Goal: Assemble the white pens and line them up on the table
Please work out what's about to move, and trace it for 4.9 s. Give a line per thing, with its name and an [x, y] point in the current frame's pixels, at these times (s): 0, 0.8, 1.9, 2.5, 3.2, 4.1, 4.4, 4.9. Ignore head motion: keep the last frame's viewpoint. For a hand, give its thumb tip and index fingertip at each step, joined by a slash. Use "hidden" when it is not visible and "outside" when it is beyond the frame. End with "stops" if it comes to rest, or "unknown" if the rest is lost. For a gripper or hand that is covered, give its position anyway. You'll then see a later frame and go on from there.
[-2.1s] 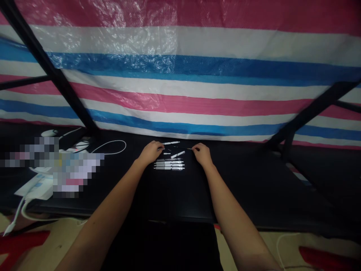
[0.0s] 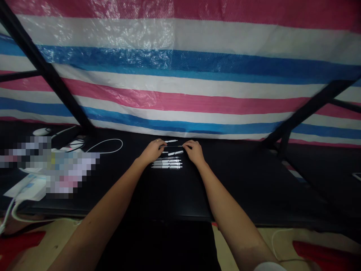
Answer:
white pen: [175, 153] [177, 150] [171, 150] [173, 148] [172, 145] stops
thin pen refill: [175, 146] [156, 150] hidden hidden hidden hidden hidden hidden
left hand: [163, 146]/[168, 146] [152, 149]/[152, 151] [171, 152]/[170, 148] [169, 148]/[168, 148] [166, 147]/[164, 144] [164, 141]/[162, 144] stops
right hand: [185, 145]/[181, 146] [181, 150]/[178, 150] [175, 149]/[172, 151] [176, 146]/[177, 150] [179, 145]/[178, 146] [178, 144]/[178, 146] [179, 142]/[179, 150] [181, 141]/[180, 150]

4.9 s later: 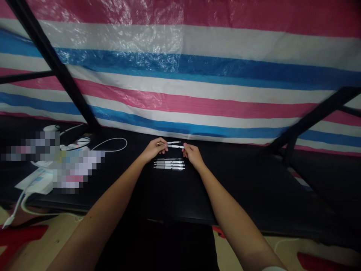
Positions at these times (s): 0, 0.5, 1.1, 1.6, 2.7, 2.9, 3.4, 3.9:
white pen: [175, 146] [176, 146] [177, 143] [177, 144] [174, 146] [173, 148] [172, 159] [172, 160]
left hand: [169, 145]/[167, 145] [169, 145]/[165, 145] [156, 133]/[168, 142] [157, 133]/[168, 144] [167, 145]/[168, 144] [167, 149]/[165, 148] [164, 162]/[163, 159] [166, 162]/[163, 160]
right hand: [184, 142]/[183, 152] [183, 144]/[183, 152] [190, 142]/[184, 141] [190, 143]/[187, 141] [187, 143]/[182, 144] [182, 148]/[182, 147] [179, 159]/[180, 159] [179, 159]/[180, 159]

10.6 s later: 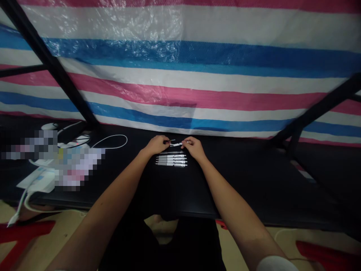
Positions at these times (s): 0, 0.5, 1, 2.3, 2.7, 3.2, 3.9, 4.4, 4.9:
white pen: [177, 145] [174, 149] stops
left hand: [169, 144]/[171, 144] [164, 140]/[167, 139] [168, 141]/[171, 141] [168, 140]/[174, 137] [166, 140]/[173, 138] [166, 142]/[172, 138] [169, 145]/[170, 145] [165, 146]/[167, 146] [165, 147]/[167, 147]
right hand: [182, 142]/[184, 143] [179, 147]/[178, 148] [179, 143]/[176, 140] [183, 142]/[180, 144] [185, 142]/[180, 142] [190, 144]/[182, 141] [184, 146]/[176, 146] [178, 148]/[171, 148] [176, 149]/[170, 148]

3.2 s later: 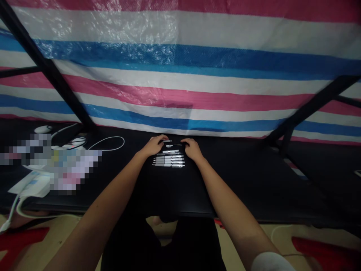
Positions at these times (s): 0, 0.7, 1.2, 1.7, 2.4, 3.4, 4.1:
left hand: [163, 143]/[169, 139] [166, 146]/[167, 146] [163, 147]/[164, 147] [163, 147]/[164, 148] [166, 142]/[168, 142] [161, 145]/[170, 144] [160, 145]/[167, 143]
right hand: [187, 145]/[179, 142] [182, 147]/[173, 147] [175, 149]/[168, 148] [174, 149]/[167, 149] [180, 144]/[178, 143] [190, 144]/[186, 145] [187, 144]/[184, 146]

